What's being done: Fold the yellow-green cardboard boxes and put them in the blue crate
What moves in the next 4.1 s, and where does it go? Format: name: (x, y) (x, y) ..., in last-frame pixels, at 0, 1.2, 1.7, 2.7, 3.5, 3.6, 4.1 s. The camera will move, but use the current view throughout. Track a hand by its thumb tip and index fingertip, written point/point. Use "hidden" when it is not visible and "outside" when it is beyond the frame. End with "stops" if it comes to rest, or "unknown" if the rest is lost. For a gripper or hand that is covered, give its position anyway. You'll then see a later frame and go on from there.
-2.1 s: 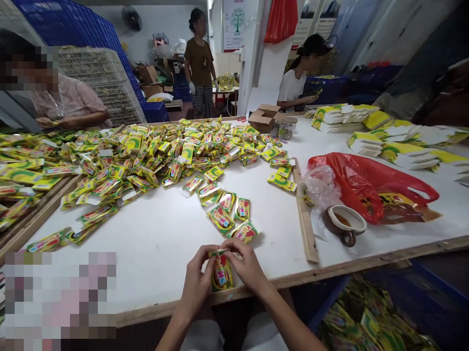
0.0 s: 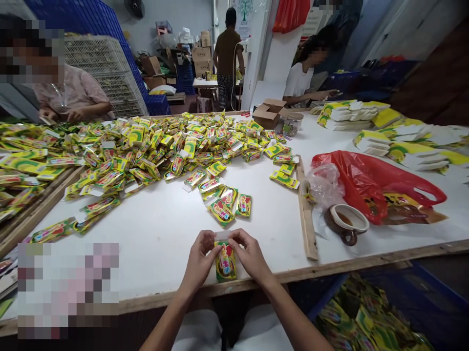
yellow-green cardboard box: (222, 212) (222, 212) (221, 210) (223, 261) (221, 265) (222, 265) hidden
left hand: (221, 246)/(218, 240) (224, 254)/(223, 252) (220, 212)/(214, 205) (220, 247)/(222, 243) (218, 253)/(219, 251) (216, 250)/(219, 247) (219, 196)/(208, 191)
right hand: (230, 241)/(228, 240) (230, 251)/(228, 251) (294, 272)/(288, 268) (229, 245)/(226, 239) (222, 250)/(219, 249) (232, 249)/(228, 249) (270, 265)/(267, 267)

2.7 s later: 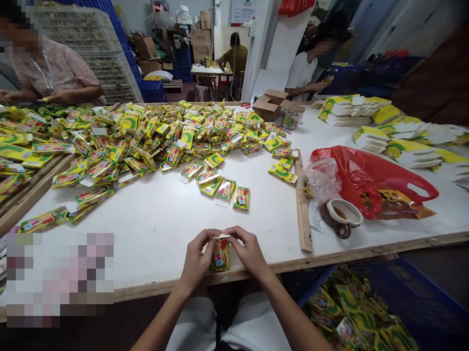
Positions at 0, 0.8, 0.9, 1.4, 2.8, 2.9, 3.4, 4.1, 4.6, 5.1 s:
yellow-green cardboard box: (211, 186) (211, 186) (211, 186) (211, 186) (219, 254) (219, 255) (294, 274) hidden hidden hidden
yellow-green cardboard box: (208, 176) (208, 176) (208, 176) (208, 176) (208, 176) (208, 176) (208, 176) (224, 239) (225, 252) (225, 253)
left hand: (217, 239)/(219, 236) (215, 245)/(217, 243) (214, 242)/(216, 239) (217, 189)/(206, 183) (215, 235)/(215, 234) (215, 235)/(215, 235) (207, 217)/(205, 212) (218, 221)/(221, 217) (218, 236)/(218, 232) (220, 234)/(220, 235)
right hand: (227, 238)/(224, 232) (219, 242)/(216, 241) (229, 241)/(226, 242) (267, 257)/(264, 259) (221, 233)/(218, 233) (221, 233)/(219, 235) (286, 247)/(284, 250) (226, 236)/(229, 222) (227, 232)/(225, 231) (226, 231)/(225, 233)

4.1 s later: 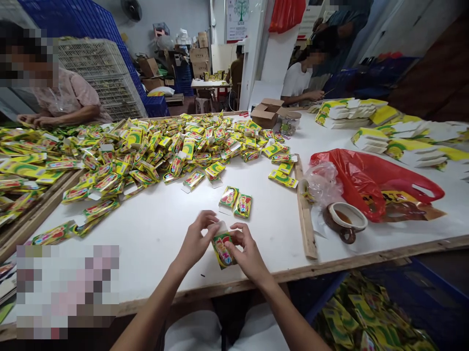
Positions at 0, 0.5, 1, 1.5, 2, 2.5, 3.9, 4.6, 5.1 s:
yellow-green cardboard box: (224, 248) (225, 260) (225, 261) (250, 263) hidden hidden hidden hidden hidden
yellow-green cardboard box: (229, 198) (229, 198) (229, 198) (229, 198) (224, 202) (230, 255) (227, 264) hidden hidden
yellow-green cardboard box: (243, 205) (243, 205) (243, 205) (243, 205) (243, 205) (243, 205) (243, 205) (246, 208) (241, 242)
left hand: (219, 229)/(221, 226) (220, 245)/(220, 241) (221, 242)/(222, 243) (219, 239)/(219, 229) (216, 200)/(221, 200) (224, 241)/(219, 232) (222, 252)/(225, 250) (246, 215)/(237, 200) (240, 238)/(235, 228)
right hand: (227, 244)/(230, 230) (229, 241)/(227, 239) (227, 240)/(226, 242) (256, 247)/(254, 251) (270, 251)/(266, 254) (232, 246)/(236, 237) (227, 248)/(224, 249) (259, 240)/(258, 238) (248, 239)/(251, 231)

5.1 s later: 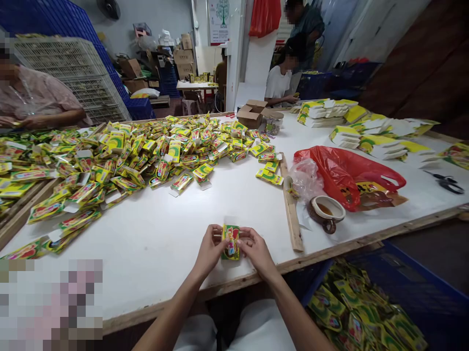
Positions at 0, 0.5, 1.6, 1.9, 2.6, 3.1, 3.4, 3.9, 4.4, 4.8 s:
yellow-green cardboard box: (231, 242) (224, 261) (223, 264) (285, 275) hidden hidden hidden hidden hidden hidden
yellow-green cardboard box: (182, 181) (182, 181) (182, 181) (182, 181) (211, 260) (210, 266) (208, 269) (206, 267) (301, 285) hidden
left hand: (229, 238)/(225, 229) (217, 246)/(217, 240) (219, 254)/(222, 251) (195, 209)/(190, 204) (199, 235)/(204, 236) (204, 255)/(205, 252) (202, 255)/(204, 252) (200, 250)/(203, 248) (202, 225)/(204, 219) (207, 189)/(203, 185)
right hand: (238, 239)/(240, 230) (229, 242)/(225, 239) (224, 248)/(223, 249) (278, 254)/(276, 257) (220, 242)/(218, 232) (215, 245)/(212, 248) (210, 251)/(208, 247) (208, 245)/(206, 250) (279, 256)/(277, 258) (268, 262)/(263, 263)

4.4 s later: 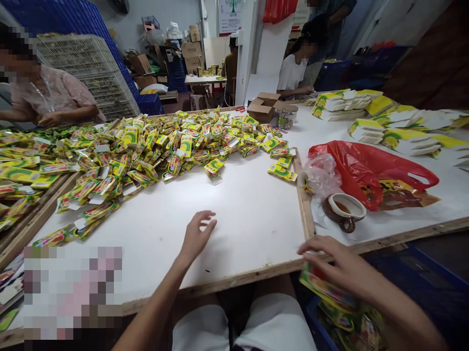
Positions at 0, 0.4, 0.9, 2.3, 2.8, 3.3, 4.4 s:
yellow-green cardboard box: (215, 175) (215, 176) (231, 243) (235, 256) (257, 258) hidden hidden
yellow-green cardboard box: (214, 167) (214, 167) (214, 167) (214, 167) (214, 167) (214, 167) (221, 258)
left hand: (215, 219)/(217, 214) (219, 185)/(215, 180) (228, 234)/(229, 226) (229, 241)/(231, 242) (229, 249)/(229, 236) (222, 244)/(225, 241) (217, 244)/(214, 238)
right hand: (296, 253)/(293, 255) (284, 258)/(278, 258) (233, 240)/(235, 228) (236, 237)/(235, 240) (264, 240)/(260, 243) (247, 200)/(239, 195) (226, 238)/(225, 235)

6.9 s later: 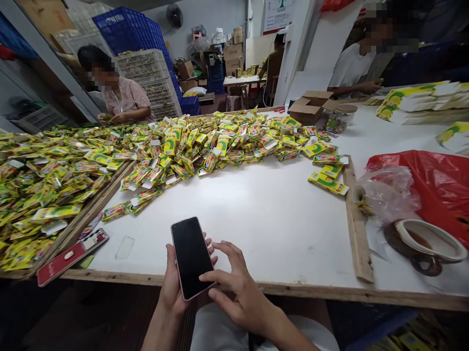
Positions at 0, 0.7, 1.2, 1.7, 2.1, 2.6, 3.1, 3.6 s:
smartphone in pink case: (193, 257) (201, 264) (202, 263) (199, 265) (199, 264) (196, 259) (184, 266) (188, 268)
left hand: (176, 245)/(201, 236) (185, 247)/(213, 245) (186, 248)/(216, 243) (184, 249)/(210, 246) (184, 248)/(210, 244) (180, 243)/(209, 236) (169, 249)/(199, 248) (173, 250)/(202, 246)
right hand: (217, 292)/(201, 281) (223, 261)/(214, 240) (214, 263)/(204, 244) (220, 249)/(211, 235) (218, 257)/(209, 239) (208, 317)/(191, 302) (205, 291)/(190, 277) (206, 273)/(196, 250)

